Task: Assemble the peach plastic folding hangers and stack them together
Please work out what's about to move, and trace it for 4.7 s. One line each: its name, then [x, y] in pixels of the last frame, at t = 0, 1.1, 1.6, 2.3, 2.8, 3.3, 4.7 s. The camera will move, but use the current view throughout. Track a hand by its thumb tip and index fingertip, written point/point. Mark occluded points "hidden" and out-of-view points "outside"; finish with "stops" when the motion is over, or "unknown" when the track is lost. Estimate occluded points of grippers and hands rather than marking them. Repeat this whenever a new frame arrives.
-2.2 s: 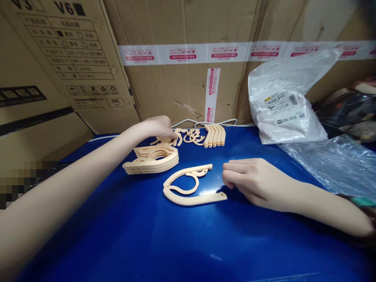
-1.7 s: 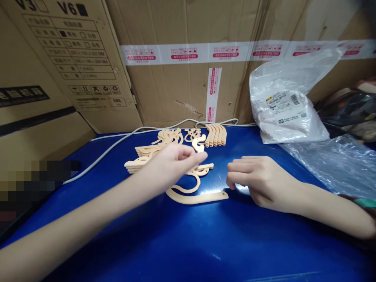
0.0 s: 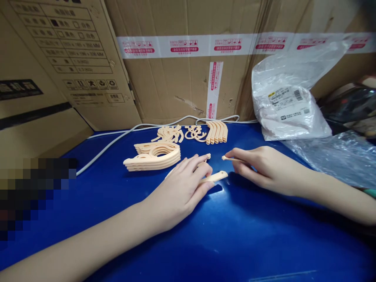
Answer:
small peach hanger extension piece: [231, 160] [232, 168] [227, 171] [229, 173] [234, 176] [236, 178] [239, 180]
left hand: [212, 183]/[211, 183] [210, 180]/[211, 181] [212, 181]/[213, 184] [211, 181]/[210, 188] [211, 183]/[211, 191] [212, 185]/[210, 192] [212, 186]/[211, 195]
right hand: [234, 165]/[227, 165] [223, 175]/[226, 186] [226, 178]/[224, 176] [225, 177]/[236, 184] [226, 179]/[236, 184] [223, 184]/[242, 188] [224, 184]/[247, 187]

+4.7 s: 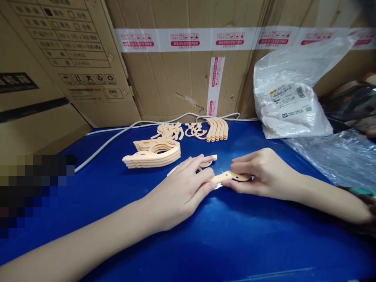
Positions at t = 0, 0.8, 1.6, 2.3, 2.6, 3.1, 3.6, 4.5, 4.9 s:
peach folding hanger: [207, 170] [202, 178] [202, 181] [202, 185] [202, 185] [201, 184] [202, 176] [207, 185] [216, 187]
small peach hanger extension piece: [241, 177] [248, 184] [242, 187] [223, 194] [219, 203] [221, 206] [220, 183] [218, 179] [223, 179]
left hand: [214, 183]/[213, 192] [205, 180]/[211, 174] [205, 177]/[210, 163] [207, 176]/[212, 164] [206, 175]/[214, 165] [206, 176]/[213, 166] [205, 180]/[213, 165] [196, 175]/[213, 167] [197, 176]/[215, 169]
right hand: [226, 181]/[249, 185] [235, 211]/[257, 192] [229, 215]/[234, 190] [226, 233]/[221, 201] [225, 235]/[214, 211] [229, 215]/[209, 212] [226, 193]/[211, 186] [229, 178]/[219, 173] [230, 168]/[222, 163]

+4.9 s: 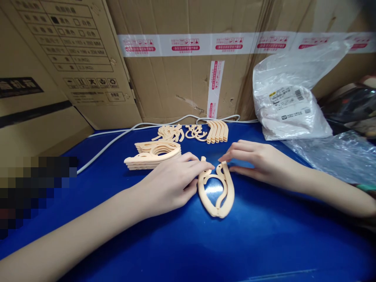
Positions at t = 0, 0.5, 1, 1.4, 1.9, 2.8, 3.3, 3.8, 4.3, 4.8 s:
peach folding hanger: [216, 188] [228, 194] [228, 193] [215, 162] [214, 164] [198, 138] [153, 142] [154, 148] stops
small peach hanger extension piece: [223, 180] [216, 173] [215, 179] [204, 154] [203, 157] [183, 132] hidden hidden hidden hidden
left hand: [197, 178]/[215, 171] [210, 199]/[216, 168] [224, 220]/[220, 167] [211, 182]/[211, 148] [209, 182]/[209, 147] [191, 157]/[196, 119] [149, 145]/[150, 129] [150, 152]/[154, 133] [152, 156]/[155, 135] [151, 158]/[156, 136]
right hand: [230, 169]/[222, 165] [227, 181]/[226, 178] [231, 159]/[232, 164] [231, 155]/[239, 167] [229, 157]/[240, 167] [252, 127]/[222, 160] [227, 186]/[212, 169] stops

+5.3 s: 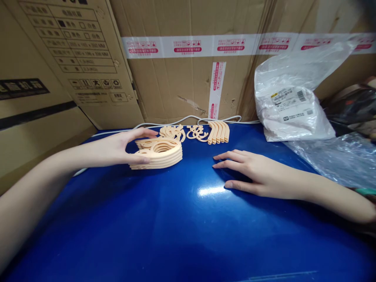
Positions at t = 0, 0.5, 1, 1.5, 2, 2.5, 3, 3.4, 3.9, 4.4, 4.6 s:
peach plastic hanger hook: hidden hidden hidden hidden hidden hidden [192, 130] [191, 129] [198, 111] [211, 165] [204, 179]
left hand: [153, 158]/[158, 136] [153, 157]/[158, 136] [158, 156]/[158, 136] [188, 172]/[193, 142] [203, 203]/[211, 175] [202, 204]/[208, 175] [198, 203]/[204, 175] unknown

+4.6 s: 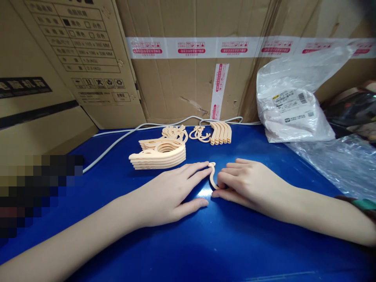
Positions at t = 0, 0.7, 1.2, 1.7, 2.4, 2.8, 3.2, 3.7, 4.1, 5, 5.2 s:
peach plastic hanger hook: [213, 179] [215, 186] [214, 185] [215, 186] [225, 209] [227, 210] [235, 165] [234, 140] [227, 143] [220, 143] [222, 144]
curved peach hanger arm: hidden [225, 132] [226, 132] [230, 132] [223, 160] [223, 161] [220, 159] [229, 183] [200, 195] [206, 178] [205, 173]
curved peach hanger arm: hidden [229, 131] [230, 131] [233, 132] [225, 156] [224, 157] [214, 153] stops
left hand: [208, 204]/[214, 172] [208, 203]/[215, 175] [207, 202]/[214, 175] [208, 203]/[216, 174] [211, 203]/[226, 188] [204, 174]/[206, 167] [211, 172]/[214, 161] [204, 170]/[209, 168] [206, 165]/[211, 171] [208, 178]/[203, 182] [205, 175]/[200, 179]
right hand: [214, 193]/[226, 192] [226, 123]/[232, 124] [225, 127]/[228, 129] [226, 127]/[231, 127] [222, 163]/[221, 157] [230, 186]/[224, 185] [226, 164]/[226, 166] [223, 153]/[224, 157] [218, 156]/[218, 161] [216, 150]/[214, 155] [217, 150]/[216, 153]

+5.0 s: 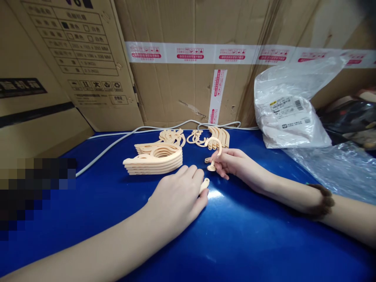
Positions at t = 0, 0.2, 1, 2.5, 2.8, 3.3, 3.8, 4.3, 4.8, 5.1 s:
peach plastic hanger hook: [217, 151] [218, 152] [217, 153] [215, 155] [217, 157] [217, 157] stops
curved peach hanger arm: [201, 187] [201, 182] [198, 179] [185, 183] [186, 184] stops
left hand: [204, 188]/[198, 191] [201, 184]/[196, 188] [200, 183]/[196, 188] [207, 183]/[199, 188] [209, 184]/[201, 187] [206, 187]/[197, 190] [208, 187]/[203, 180] [208, 187]/[202, 185] stops
right hand: [212, 158]/[211, 163] [213, 158]/[212, 161] [214, 160]/[211, 150] [214, 165]/[208, 151] [214, 165]/[208, 152] [215, 166]/[209, 146] [217, 166]/[207, 146] [217, 167]/[206, 145] stops

